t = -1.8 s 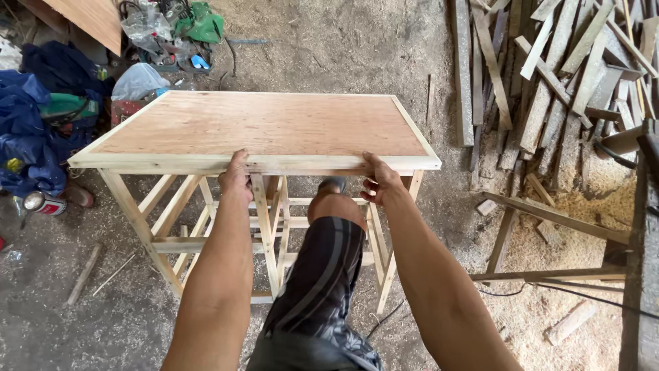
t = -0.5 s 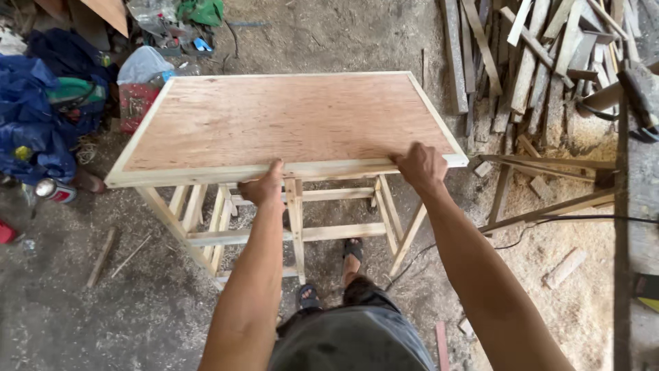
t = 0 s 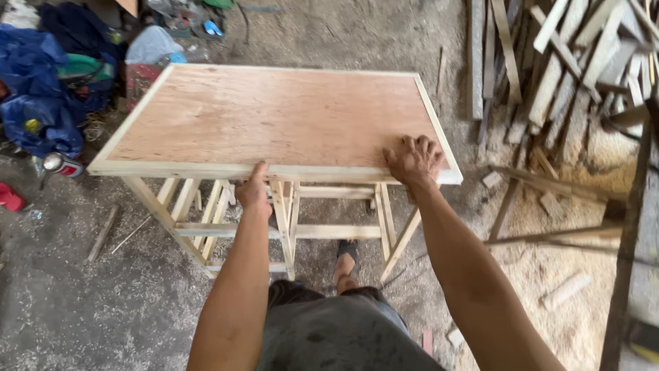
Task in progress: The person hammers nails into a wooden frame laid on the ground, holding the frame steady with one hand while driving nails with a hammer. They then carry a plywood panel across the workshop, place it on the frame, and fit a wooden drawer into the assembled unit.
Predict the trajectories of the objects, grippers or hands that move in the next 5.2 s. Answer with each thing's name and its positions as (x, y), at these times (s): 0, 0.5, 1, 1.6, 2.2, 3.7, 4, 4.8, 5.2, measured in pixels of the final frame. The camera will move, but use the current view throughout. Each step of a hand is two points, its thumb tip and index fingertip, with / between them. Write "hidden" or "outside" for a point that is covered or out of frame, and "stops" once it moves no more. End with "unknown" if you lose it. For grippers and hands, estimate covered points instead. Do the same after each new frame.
wooden table frame with plywood top: (283, 128) (286, 155) (278, 162) (280, 159) (280, 171) (283, 187) (288, 175) (322, 60) (333, 11)
left hand: (265, 161)/(248, 169) (275, 195)/(265, 203) (268, 195)/(234, 176) (332, 195)/(320, 172) (338, 153)/(329, 135) (317, 125)/(286, 127) (324, 105)/(290, 102) outside outside
right hand: (387, 151)/(406, 137) (408, 182)/(424, 172) (395, 186)/(411, 169) (405, 172)/(427, 156) (418, 162)/(449, 159) (431, 183)/(440, 190) (440, 176)/(444, 172) (480, 51)/(483, 85) (484, 10)/(485, 48)

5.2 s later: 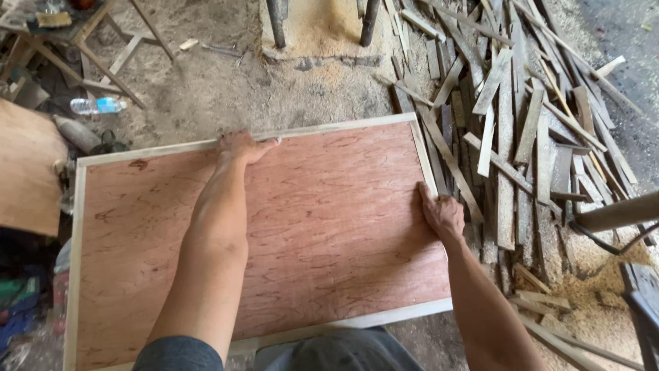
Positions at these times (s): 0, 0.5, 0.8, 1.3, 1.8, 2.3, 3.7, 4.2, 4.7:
wooden table frame with plywood top: (259, 239) (264, 231) (263, 225) (269, 225) (267, 241) (261, 258) (264, 318) stops
left hand: (288, 142)/(249, 140) (290, 142)/(252, 126) (312, 182)/(285, 152) (319, 223)/(301, 194) (317, 270)/(302, 238) (318, 262)/(304, 234) outside/(417, 362) outside outside
right hand: (421, 184)/(432, 209) (420, 189)/(430, 205) (416, 184)/(435, 199) (389, 239)/(405, 216) (374, 276)/(385, 245) (379, 272)/(392, 241) outside outside outside

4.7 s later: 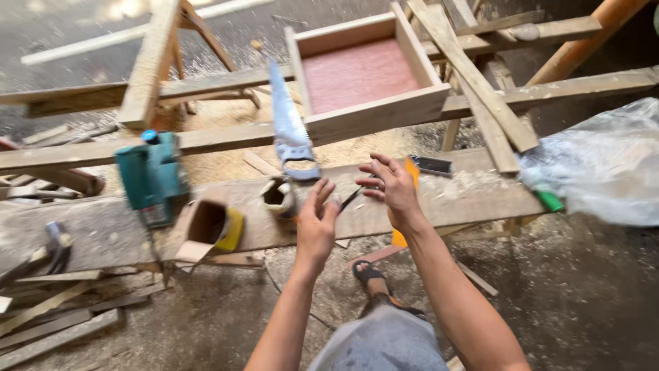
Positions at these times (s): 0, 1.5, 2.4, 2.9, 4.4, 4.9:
wooden drawer: (362, 77) (335, 37) (147, 341) outside outside outside
left hand: (337, 207)/(328, 188) (335, 137)/(335, 138) outside outside outside outside
right hand: (378, 163)/(373, 155) (378, 113)/(372, 112) (262, 317)/(257, 314) outside outside outside

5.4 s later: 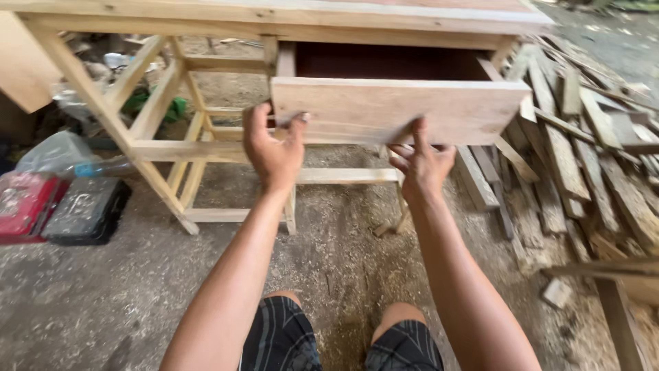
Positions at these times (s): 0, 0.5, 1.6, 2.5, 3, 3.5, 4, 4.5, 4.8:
wooden drawer: (396, 98) (387, 74) (397, 81) (396, 80) (400, 74) (403, 72) (403, 71) (378, 74) (379, 95)
left hand: (301, 111)/(280, 109) (310, 71)/(221, 56) (299, 80)/(264, 57) (273, 83)/(285, 75) (279, 108)/(287, 114) (308, 102)/(273, 99) (309, 101)/(269, 104) (284, 122)/(283, 135) (274, 124)/(269, 117)
right hand: (425, 116)/(436, 135) (411, 85)/(411, 108) (420, 94)/(420, 103) (385, 101)/(389, 114) (384, 90)/(393, 102) (388, 90)/(391, 101) (386, 87)/(389, 103) (375, 86)/(379, 104) (375, 114)/(375, 139)

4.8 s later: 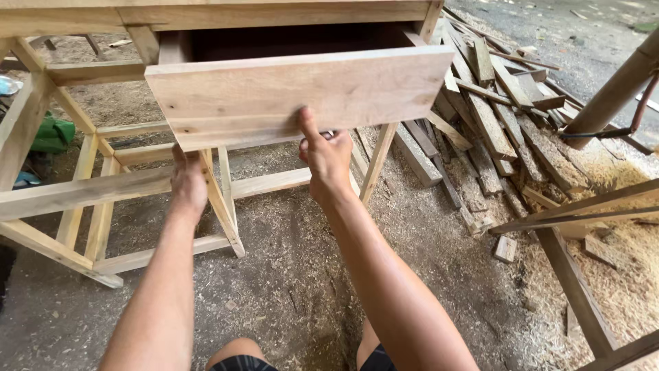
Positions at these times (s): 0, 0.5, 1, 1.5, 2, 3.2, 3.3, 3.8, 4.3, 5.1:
wooden drawer: (304, 88) (295, 64) (338, 73) (330, 54) (328, 55) (303, 71) (304, 80) (295, 64) (319, 112) (309, 65)
left hand: (187, 140)/(182, 131) (196, 145)/(192, 146) (192, 139)/(211, 137) (211, 136)/(210, 131) (206, 131)/(192, 126) (187, 141)/(196, 151) (193, 140)/(186, 136) (199, 146)/(189, 139) (229, 155)/(221, 156) (216, 144)/(203, 145)
right hand: (305, 110)/(310, 138) (295, 77)/(298, 97) (322, 93)/(318, 119) (312, 72)/(315, 94) (311, 74)/(315, 101) (299, 92)/(301, 118) (301, 101)/(308, 124) (292, 80)/(299, 104) (339, 146)/(334, 173) (317, 75)/(321, 102)

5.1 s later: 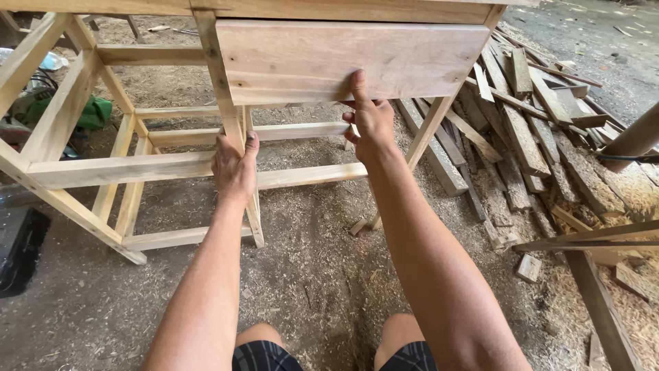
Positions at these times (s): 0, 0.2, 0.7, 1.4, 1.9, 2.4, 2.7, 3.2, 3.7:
wooden drawer: (350, 62) (351, 60) (364, 66) (359, 56) (365, 89) (345, 68) (344, 66) (343, 66) (374, 94)
left hand: (250, 133)/(236, 133) (252, 136)/(236, 138) (245, 130)/(234, 128) (253, 133)/(237, 133) (271, 148)/(224, 124) (268, 155)/(213, 130) (268, 153)/(212, 131) (266, 153)/(208, 129) (270, 152)/(232, 121)
right hand: (358, 73)/(356, 100) (359, 69)/(356, 95) (362, 92)/(362, 108) (357, 73)/(358, 92) (370, 125)/(375, 140) (357, 75)/(352, 96) (351, 70)/(353, 95) (349, 71)/(351, 95) (376, 130)/(374, 144)

